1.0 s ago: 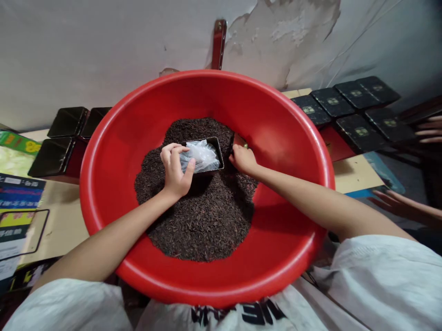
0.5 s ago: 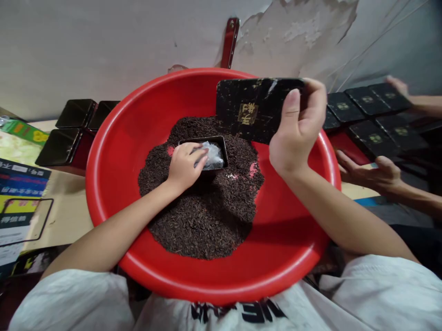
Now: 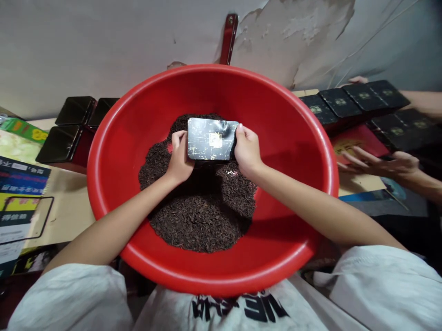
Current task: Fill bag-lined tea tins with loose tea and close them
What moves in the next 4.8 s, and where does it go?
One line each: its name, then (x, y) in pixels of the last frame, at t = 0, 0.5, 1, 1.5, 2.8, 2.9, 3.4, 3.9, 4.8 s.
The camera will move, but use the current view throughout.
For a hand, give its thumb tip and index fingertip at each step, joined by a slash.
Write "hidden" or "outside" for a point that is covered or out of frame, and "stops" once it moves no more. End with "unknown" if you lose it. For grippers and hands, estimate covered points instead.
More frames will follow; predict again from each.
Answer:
red tea tin: (211, 154) (205, 161) (205, 162) (204, 171) (201, 160) (203, 161) (206, 162) (201, 167) (202, 166)
black tin lid with gold emblem: (213, 140) (204, 150) (206, 152) (204, 166) (202, 151) (203, 152) (206, 153) (201, 158) (204, 181)
left hand: (199, 150)/(197, 136) (189, 139)/(184, 132) (187, 135)/(189, 136) (192, 141)/(190, 148) (190, 140)/(185, 136) (201, 148)/(189, 127) (206, 172)/(205, 134) (197, 140)/(194, 132) (209, 174)/(207, 157)
right hand: (237, 118)/(231, 136) (225, 133)/(221, 131) (214, 135)/(219, 135) (207, 148)/(214, 147) (213, 143)/(214, 134) (212, 134)/(209, 137) (214, 127)/(209, 140) (210, 134)/(206, 140) (205, 168)/(210, 164)

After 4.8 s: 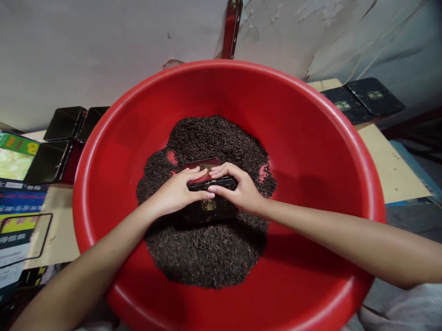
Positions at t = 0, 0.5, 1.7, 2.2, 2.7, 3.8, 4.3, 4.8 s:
red tea tin: (206, 184) (207, 178) (215, 188) hidden outside (432, 117) (403, 103) (411, 99)
black tin lid with gold emblem: (208, 202) (208, 173) (216, 180) hidden hidden outside outside outside
left hand: (214, 194)/(211, 170) (202, 194)/(206, 148) (203, 192)/(213, 139) unknown
right hand: (208, 189)/(215, 182) (208, 156)/(207, 150) (216, 202)/(224, 143) unknown

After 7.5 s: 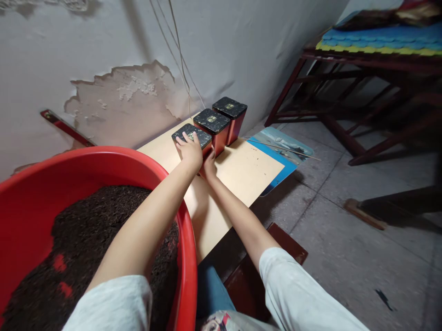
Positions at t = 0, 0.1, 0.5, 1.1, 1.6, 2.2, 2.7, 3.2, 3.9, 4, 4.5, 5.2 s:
red tea tin: hidden hidden hidden outside outside outside outside hidden (63, 272) (59, 279) (55, 284) (82, 269)
black tin lid with gold emblem: hidden hidden hidden outside outside outside outside hidden (60, 282) (54, 290) (54, 303) outside
left hand: (198, 157)/(192, 133) (199, 156)/(193, 132) (201, 159)/(194, 133) outside outside outside outside unknown
right hand: (200, 158)/(211, 147) (200, 158)/(211, 147) (201, 170)/(215, 156) (102, 304)/(99, 288) (79, 318)/(75, 293) (103, 293)/(110, 278) (88, 288)/(101, 259) outside/(18, 280) (93, 254)/(94, 230) (89, 261)/(90, 227) (85, 273)/(75, 247) (93, 244)/(89, 238)

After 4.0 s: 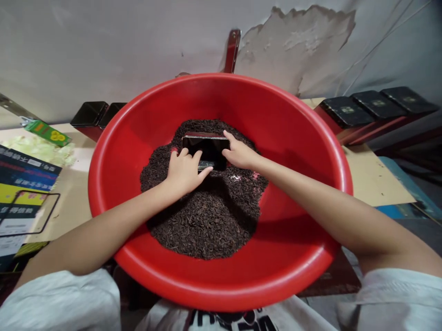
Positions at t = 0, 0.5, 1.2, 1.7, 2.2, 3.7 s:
red tea tin: (206, 151) (202, 153) (219, 154) (210, 154) (208, 154) (207, 152)
black tin lid with gold emblem: (206, 154) (202, 162) (158, 149) (173, 168) (166, 163) (166, 163)
clear plastic liner bag: hidden hidden (218, 157) (208, 154) (211, 156) (202, 158)
left hand: (209, 167)/(198, 154) (197, 161)/(200, 156) (155, 150)/(156, 155) (169, 149)/(166, 153) (209, 153)/(209, 156) (196, 147)/(190, 151)
right hand: (224, 152)/(224, 132) (220, 158)/(213, 139) (239, 141)/(228, 138) (230, 146)/(223, 138) (226, 147)/(219, 140) (206, 169)/(200, 156)

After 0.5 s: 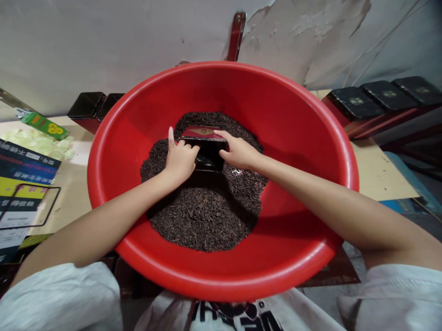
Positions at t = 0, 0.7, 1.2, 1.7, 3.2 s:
red tea tin: (204, 145) (221, 147) (212, 147) (209, 147) (209, 144)
black tin lid with gold emblem: (204, 155) (158, 142) (173, 161) (166, 156) (166, 156)
clear plastic liner bag: hidden (220, 150) (209, 147) (212, 149) (203, 151)
left hand: (198, 154)/(201, 149) (155, 143)/(156, 148) (169, 142)/(166, 146) (211, 146)/(211, 149) (197, 140)/(191, 143)
right hand: (222, 151)/(214, 131) (242, 133)/(230, 130) (232, 138)/(225, 130) (228, 139)/(221, 133) (207, 162)/(202, 148)

